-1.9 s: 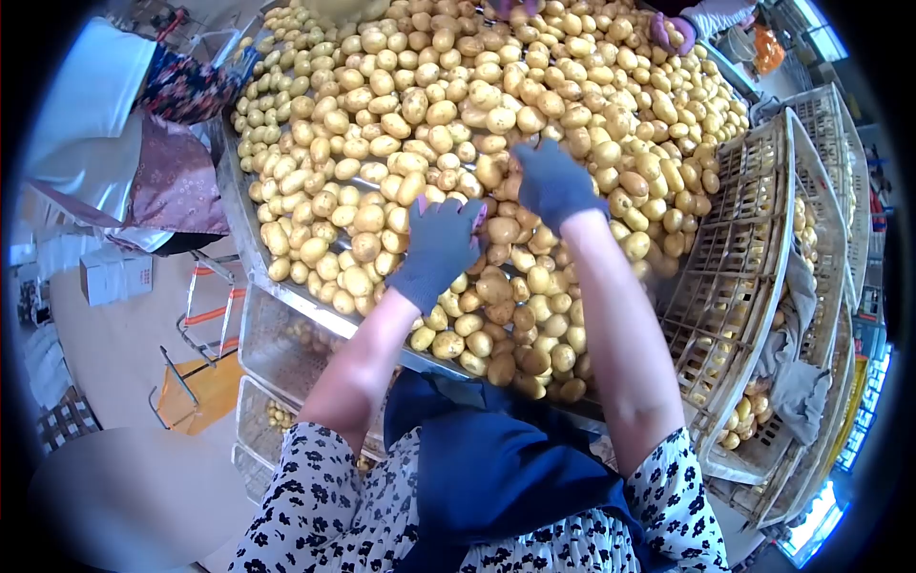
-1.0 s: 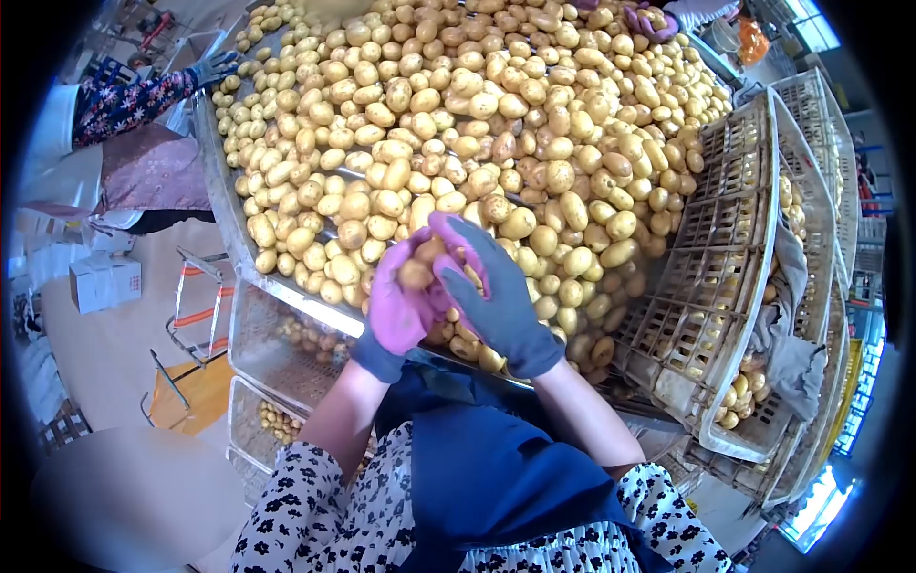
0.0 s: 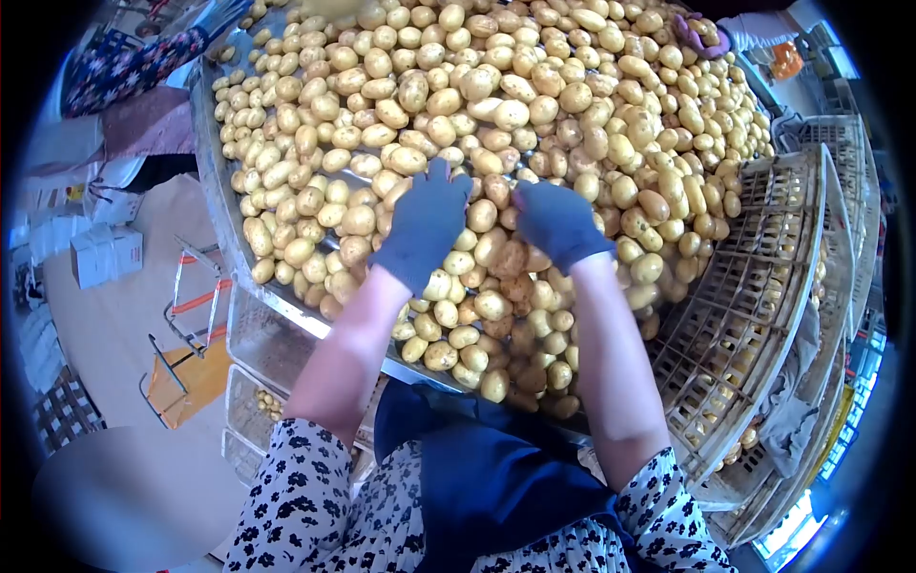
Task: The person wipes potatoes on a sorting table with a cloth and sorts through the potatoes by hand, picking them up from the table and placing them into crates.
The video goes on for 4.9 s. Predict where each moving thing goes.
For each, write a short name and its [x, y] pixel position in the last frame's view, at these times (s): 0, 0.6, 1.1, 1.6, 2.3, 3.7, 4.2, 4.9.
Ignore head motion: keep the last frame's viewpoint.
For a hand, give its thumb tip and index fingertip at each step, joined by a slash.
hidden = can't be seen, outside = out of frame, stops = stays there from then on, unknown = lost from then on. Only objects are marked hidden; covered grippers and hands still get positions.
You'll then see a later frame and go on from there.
handful of small potatoes: hidden [453, 156] [581, 111] [408, 272] [346, 293] [387, 252] [366, 284] hidden
left hand: [464, 199]/[460, 184] [442, 181]/[439, 167] [455, 172]/[447, 171] [407, 239]/[431, 225] [307, 276]/[335, 261] [357, 223]/[404, 202] [325, 264]/[359, 235] [265, 284]/[241, 268]
right hand: [526, 199]/[522, 195] [480, 165]/[464, 151] [592, 111]/[582, 82] [421, 278]/[432, 221] [454, 220]/[450, 214] [410, 278]/[384, 229] [389, 319]/[383, 255] [514, 351]/[528, 310]

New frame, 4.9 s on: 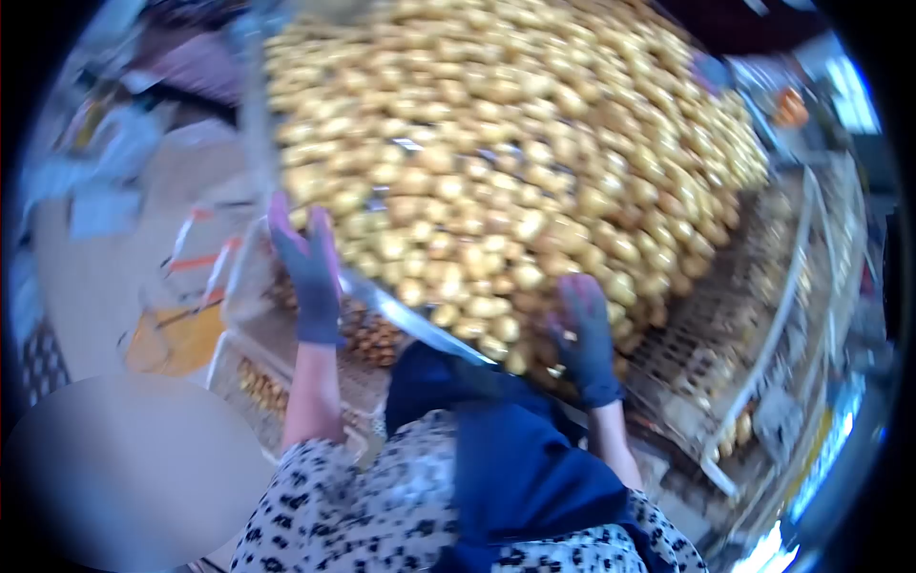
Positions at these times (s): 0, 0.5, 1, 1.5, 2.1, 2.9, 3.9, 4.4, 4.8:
grey cloth: [776, 418] [776, 418] [776, 418] [802, 361] hidden [462, 161] [353, 192] [804, 312] [780, 254]
left hand: [309, 225]/[280, 208] [477, 192]/[464, 158] [526, 226]/[527, 193] [540, 264]/[548, 237] [257, 67]/[339, 9] [354, 132]/[341, 127] unknown
right hand: [545, 320]/[562, 281] [484, 269]/[479, 230] [717, 395]/[742, 357] [854, 388]/[854, 386] unknown

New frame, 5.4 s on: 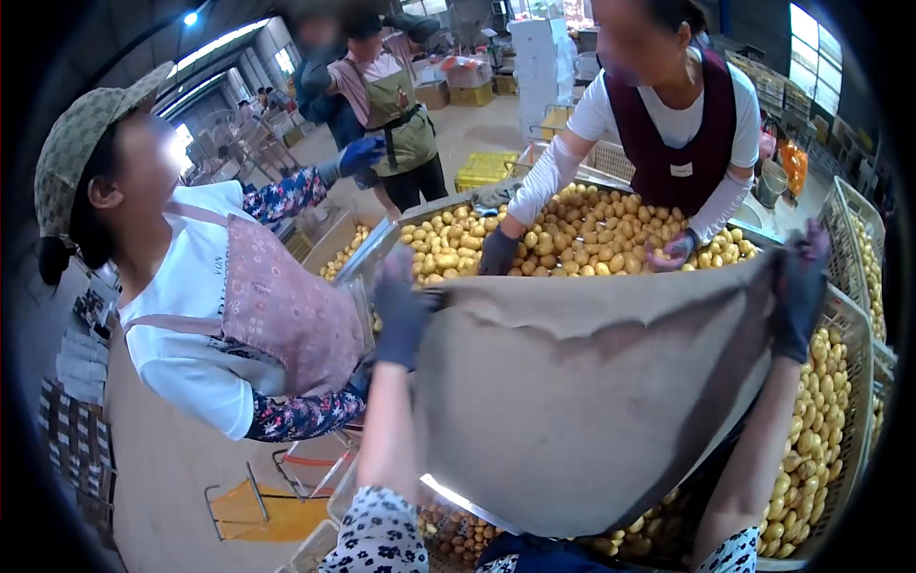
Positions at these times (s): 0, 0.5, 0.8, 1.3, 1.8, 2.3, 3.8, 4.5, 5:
grey cloth: [580, 390] [590, 391] [589, 378] [603, 376] [604, 367] [634, 389] [566, 311] [600, 365] [605, 454]
left hand: [434, 285]/[408, 255] [579, 364]/[578, 340] [580, 383]/[584, 356] [590, 351]/[586, 325] [530, 415]/[527, 400] [619, 483]/[631, 471] [543, 265]/[538, 259] [574, 380]/[566, 364] [567, 503]/[560, 496]
right hand: [793, 247]/[803, 227] [591, 369]/[600, 339] [594, 375]/[597, 348] [620, 329]/[619, 314] [624, 418]/[622, 417] [804, 292]/[798, 283] [614, 254]/[613, 250] [618, 375]/[629, 364] [613, 506]/[623, 485]

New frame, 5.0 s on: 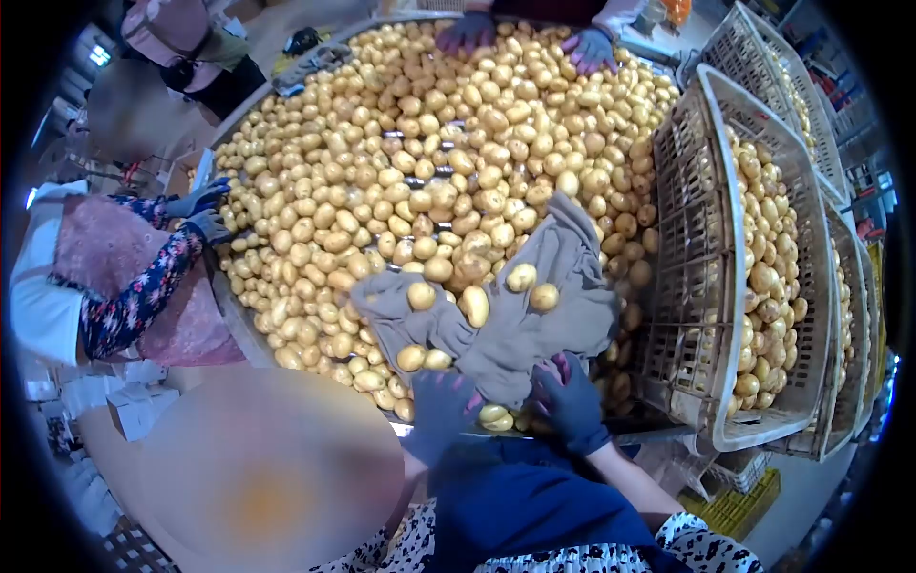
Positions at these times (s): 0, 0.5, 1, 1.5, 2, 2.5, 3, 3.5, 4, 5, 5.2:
grey cloth: [501, 322] [461, 149] [483, 194] [507, 251] [532, 346] [526, 129] [567, 295] [791, 159] [800, 354] stops
left hand: [480, 393]/[466, 388] [428, 143]/[416, 138] unknown
right hand: [536, 384]/[537, 357] [479, 147]/[478, 125] unknown

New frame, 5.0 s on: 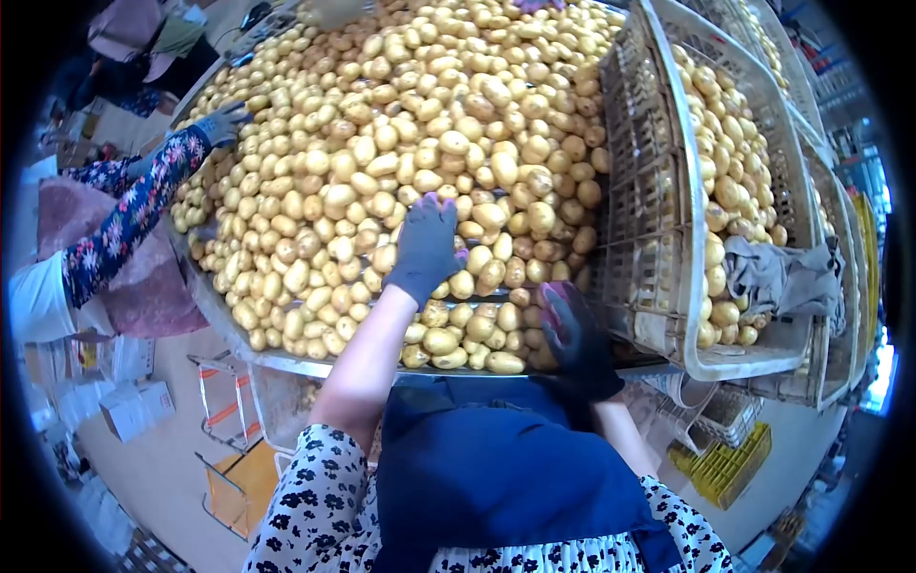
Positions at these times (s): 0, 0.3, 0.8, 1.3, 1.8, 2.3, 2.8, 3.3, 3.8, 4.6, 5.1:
handful of blemished potatoes: hidden hidden hidden [367, 325] [373, 351] [209, 413] hidden hidden hidden hidden hidden
left hand: [460, 251]/[448, 199] [456, 228]/[445, 209] [453, 220]/[450, 198] [342, 307]/[368, 295] [339, 335]/[359, 322] [202, 418]/[203, 406] [334, 293]/[313, 273] [332, 298]/[328, 288] [367, 303]/[361, 289] [392, 305]/[386, 284] [409, 324]/[418, 312]
right hand: [546, 319]/[549, 289] [533, 307]/[529, 276] [529, 261]/[526, 246] [512, 265]/[511, 242] [424, 300]/[416, 257] [475, 286]/[470, 251] [496, 327]/[490, 279] [503, 289]/[498, 252] [526, 311]/[520, 279] [486, 338]/[486, 327] [473, 348]/[481, 331]

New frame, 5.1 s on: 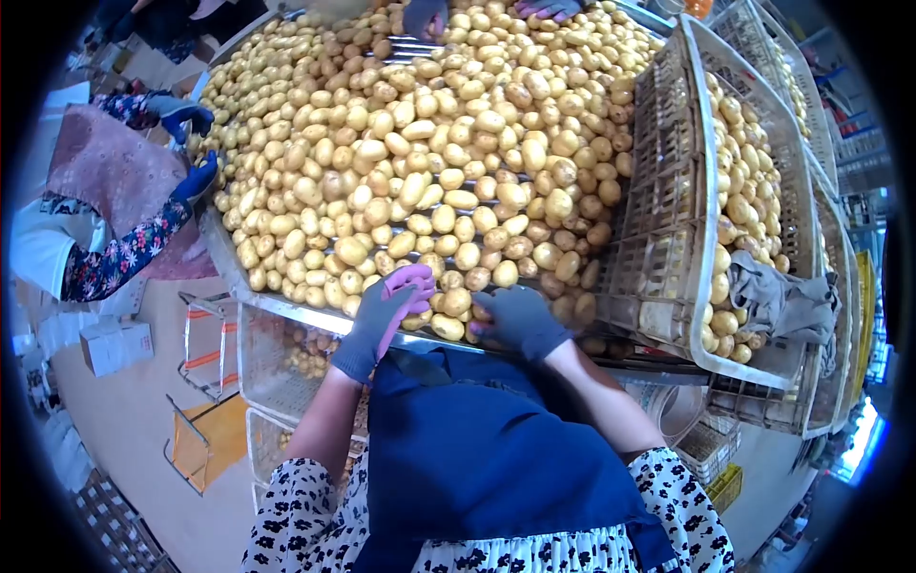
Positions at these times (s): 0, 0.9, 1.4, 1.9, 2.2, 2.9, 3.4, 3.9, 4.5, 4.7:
handful of spotted potatoes: hidden hidden hidden hidden hidden [545, 295] [535, 271] [286, 376] hidden hidden
left hand: [420, 281]/[430, 272] [279, 425]/[275, 422] [461, 298]/[468, 273] [406, 262]/[410, 259] [443, 280]/[447, 271] [469, 299]/[477, 283] [487, 276]/[494, 268] [267, 358]/[289, 344] [435, 239]/[429, 199] [428, 216]/[430, 180]
right hand: [476, 320]/[486, 306] [462, 313]/[451, 293] [538, 295]/[534, 275] [517, 282]/[521, 269] [516, 250]/[508, 233] [539, 302]/[542, 266] [528, 272]/[536, 240] [426, 313]/[415, 262] [473, 305]/[459, 270] [520, 251]/[519, 218]

